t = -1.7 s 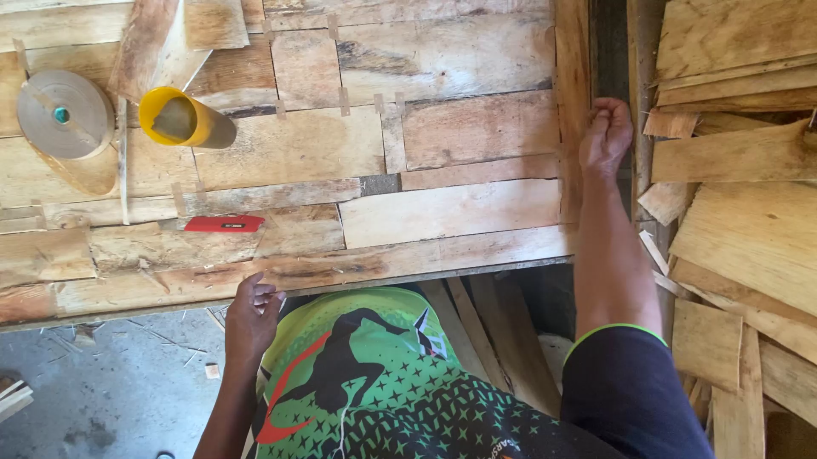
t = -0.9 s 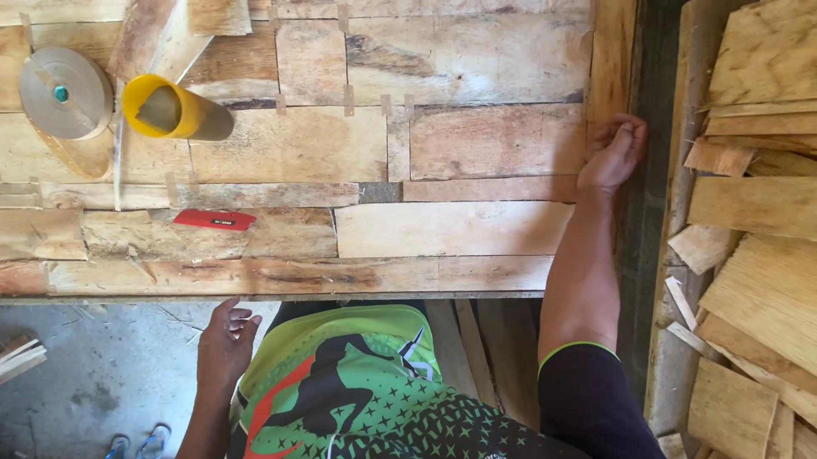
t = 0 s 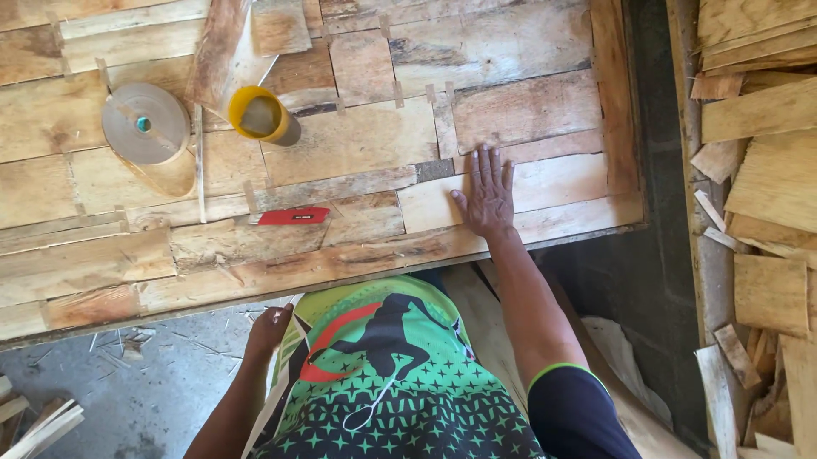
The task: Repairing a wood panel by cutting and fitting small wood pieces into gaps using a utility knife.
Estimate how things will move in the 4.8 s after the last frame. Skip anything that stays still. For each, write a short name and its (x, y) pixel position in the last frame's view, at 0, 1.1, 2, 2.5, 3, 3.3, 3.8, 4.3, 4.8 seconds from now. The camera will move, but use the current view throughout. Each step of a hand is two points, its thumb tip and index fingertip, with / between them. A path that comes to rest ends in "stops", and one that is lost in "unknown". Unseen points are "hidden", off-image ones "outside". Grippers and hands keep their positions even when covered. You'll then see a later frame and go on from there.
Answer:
long grey-white wood strip: (717, 398) (717, 398) (717, 398) (717, 398) (717, 398) (717, 398) (717, 398) (713, 357) (745, 377)
left hand: (290, 306)/(284, 312) (251, 292)/(268, 317) (329, 272)/(314, 255) (342, 276)/(324, 266) (340, 273)/(322, 261) (367, 262)/(351, 245) (420, 269)/(408, 246) (414, 268)/(404, 246) (411, 271)/(404, 245)
right hand: (451, 189)/(476, 150) (444, 294)/(473, 288) (530, 242)/(536, 233) (610, 221)/(624, 214) (563, 198)/(573, 189) (517, 210)/(525, 199) (638, 304)/(640, 304) (678, 307)/(668, 300) (709, 328)/(699, 320)

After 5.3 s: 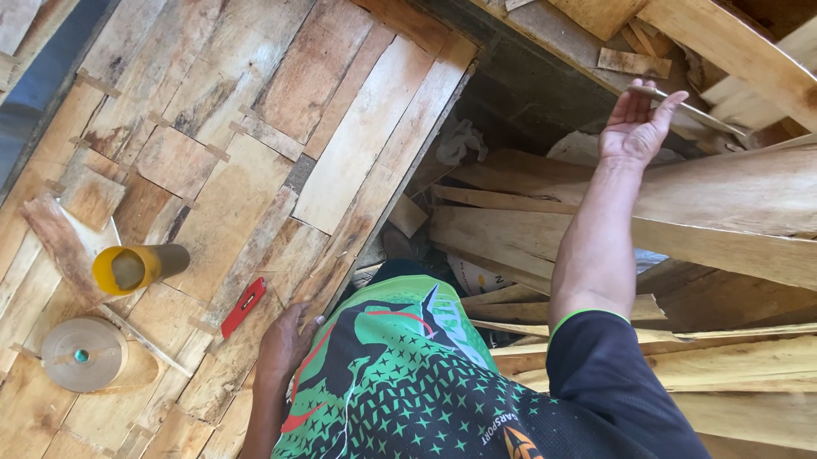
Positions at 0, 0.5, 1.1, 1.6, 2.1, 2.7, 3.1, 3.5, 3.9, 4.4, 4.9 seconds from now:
long grey-white wood strip: (689, 112) (636, 113) (385, 181) (363, 207) (306, 259) (319, 236) (310, 194) (314, 185) stops
left hand: (322, 320)/(307, 306) (326, 312)/(310, 301) (338, 277)/(306, 250) (339, 273)/(317, 253) (282, 265)/(293, 251) (330, 261)/(328, 258) (334, 260)/(317, 247) (333, 255)/(319, 235) (332, 256)/(320, 232) (331, 261)/(322, 232) (335, 252)/(325, 231)
right hand: (688, 93)/(657, 85) (591, 126)/(611, 108) (410, 233)/(402, 204) (402, 242)/(387, 203) (370, 246)/(346, 216) (352, 236)/(323, 222) (350, 193)/(320, 183) (352, 186)/(324, 178) (349, 190)/(320, 181) (354, 187)/(328, 177) (353, 187)/(329, 178)

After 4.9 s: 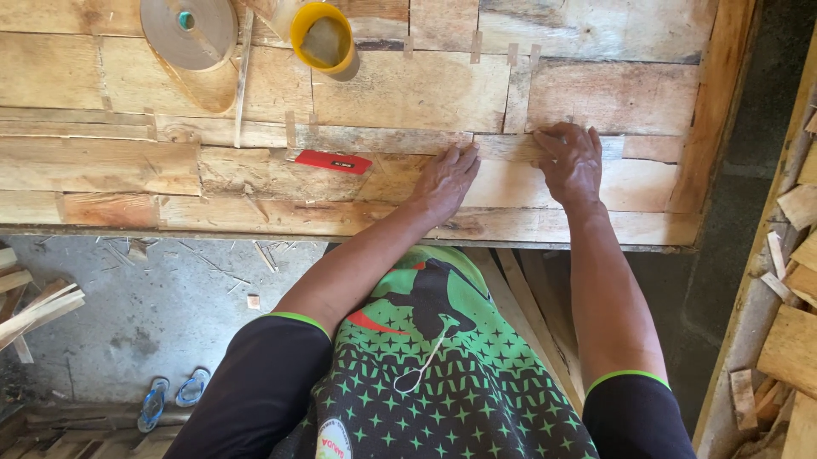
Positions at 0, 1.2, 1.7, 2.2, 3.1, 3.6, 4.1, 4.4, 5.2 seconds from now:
red utility knife: (332, 162) (312, 144) (550, 168) (598, 169) (595, 200) (581, 210) (539, 205) (535, 179) (536, 168)
long grey-white wood strip: (546, 148) (551, 144) (549, 150) (556, 150) (541, 197) (536, 195) (524, 198) (536, 179) (544, 174)
left hand: (460, 182)/(475, 157) (471, 182)/(483, 144) (465, 168)/(470, 168) (454, 179)/(479, 160) (513, 166)/(507, 131) (496, 184)/(500, 176) (464, 201)/(468, 195) (467, 207)/(474, 192) (477, 198)/(484, 174)
right hand: (535, 164)/(535, 135) (338, 167)/(341, 142) (532, 184)/(541, 169) (568, 154)/(579, 167) (564, 201)/(579, 187) (561, 204)/(577, 199) (533, 218)/(545, 193) (531, 195)/(541, 168) (528, 187)/(539, 156)

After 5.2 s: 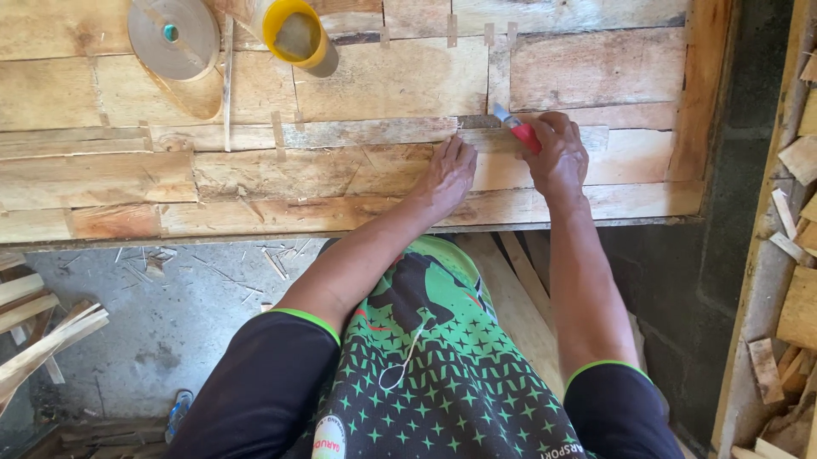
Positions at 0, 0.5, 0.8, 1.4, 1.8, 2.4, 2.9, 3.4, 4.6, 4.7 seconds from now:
red utility knife: (522, 131) (513, 158) (507, 149) (508, 148) (507, 148) (504, 148) (502, 152) (500, 160) (501, 144) (502, 145)
left hand: (466, 171)/(472, 146) (473, 175)/(480, 150) (472, 172)/(477, 150) (477, 162)/(485, 133) (476, 169)/(493, 140) (475, 170)/(490, 138) (469, 173)/(480, 140) (471, 171)/(490, 131) stops
right hand: (517, 156)/(526, 122) (511, 179)/(523, 147) (509, 178)/(515, 144) (510, 176)/(515, 143) (508, 176)/(515, 142) (507, 176)/(511, 141) (505, 177)/(509, 143) (502, 188)/(505, 154) (501, 170)/(510, 137) (500, 169)/(510, 138)

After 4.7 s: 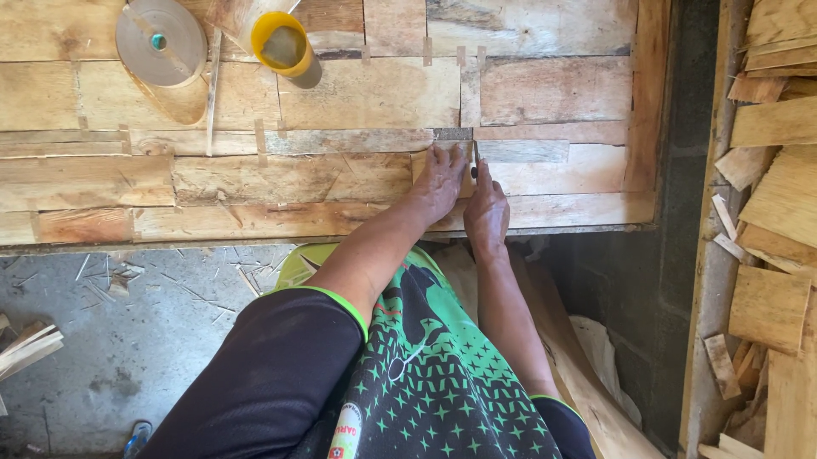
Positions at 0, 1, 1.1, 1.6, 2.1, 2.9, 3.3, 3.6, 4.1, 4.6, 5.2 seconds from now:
red utility knife: (477, 166) (476, 178) (475, 183) (479, 216) (480, 182) (477, 173) (474, 186) (474, 200) (481, 208) (576, 158) (635, 157)
long grey-white wood strip: (507, 152) (505, 154) (506, 155) (510, 184) (510, 168) (508, 161) (506, 164) (506, 171) (515, 171) (527, 159) (548, 144)
left hand: (450, 189)/(461, 157) (447, 192)/(451, 164) (449, 191)/(461, 158) (454, 211)/(467, 183) (450, 196)/(457, 169) (448, 195)/(456, 166) (448, 193)/(458, 166) (447, 196)/(460, 169) (449, 200)/(459, 175) (446, 197)/(469, 158) (448, 190)/(466, 158)
right hand: (477, 188)/(485, 159) (480, 197)/(478, 170) (480, 203)/(478, 173) (483, 239)/(483, 209) (481, 205)/(487, 179) (480, 193)/(481, 167) (479, 204)/(478, 176) (478, 222)/(478, 191) (485, 229)/(492, 200) (569, 167)/(572, 161) (597, 169)/(618, 149)

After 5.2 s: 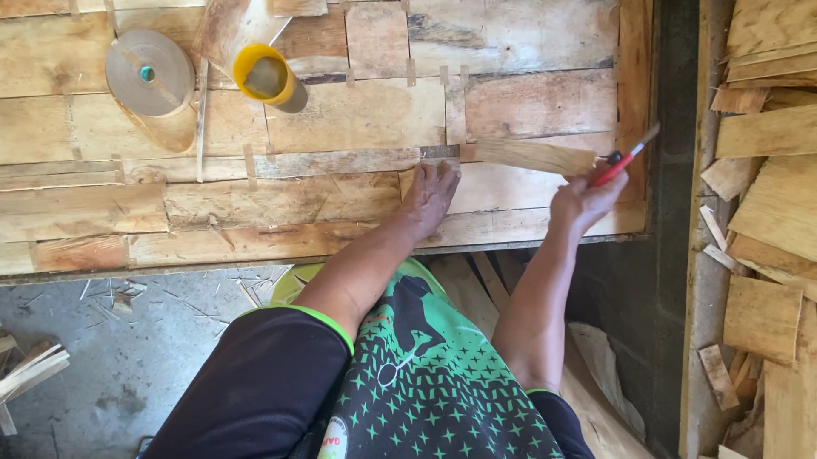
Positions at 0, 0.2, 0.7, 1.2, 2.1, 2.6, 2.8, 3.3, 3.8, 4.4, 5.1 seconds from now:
red utility knife: (617, 166) (622, 198) (504, 184) (493, 177) (495, 168) (490, 166) (488, 164) (486, 166) (484, 165) (487, 165) (499, 166)
long grey-white wood strip: (530, 156) (567, 179) (578, 195) stops
small grey wood patch: (442, 164) (443, 170) (452, 178) (457, 183) (459, 172) (456, 172) (454, 173) (452, 173) (450, 173) (450, 172) (456, 167)
left hand: (439, 201)/(456, 170) (436, 209)/(449, 174) (433, 196)/(442, 189) (430, 192)/(431, 174) (417, 191)/(436, 176) (410, 195)/(435, 175) (412, 195)/(435, 177) (407, 196)/(431, 179) (408, 196)/(430, 178) (424, 195)/(432, 166) (411, 183)/(430, 175)
right hand: (581, 177)/(600, 158) (599, 208)/(611, 201) (488, 196)/(494, 195) (475, 185)/(479, 189) (477, 175)/(481, 179) (473, 174)/(477, 177) (472, 174)/(477, 177) (467, 175)/(473, 183) (465, 175)/(470, 183) (466, 174)/(471, 182) (478, 166)/(479, 177)

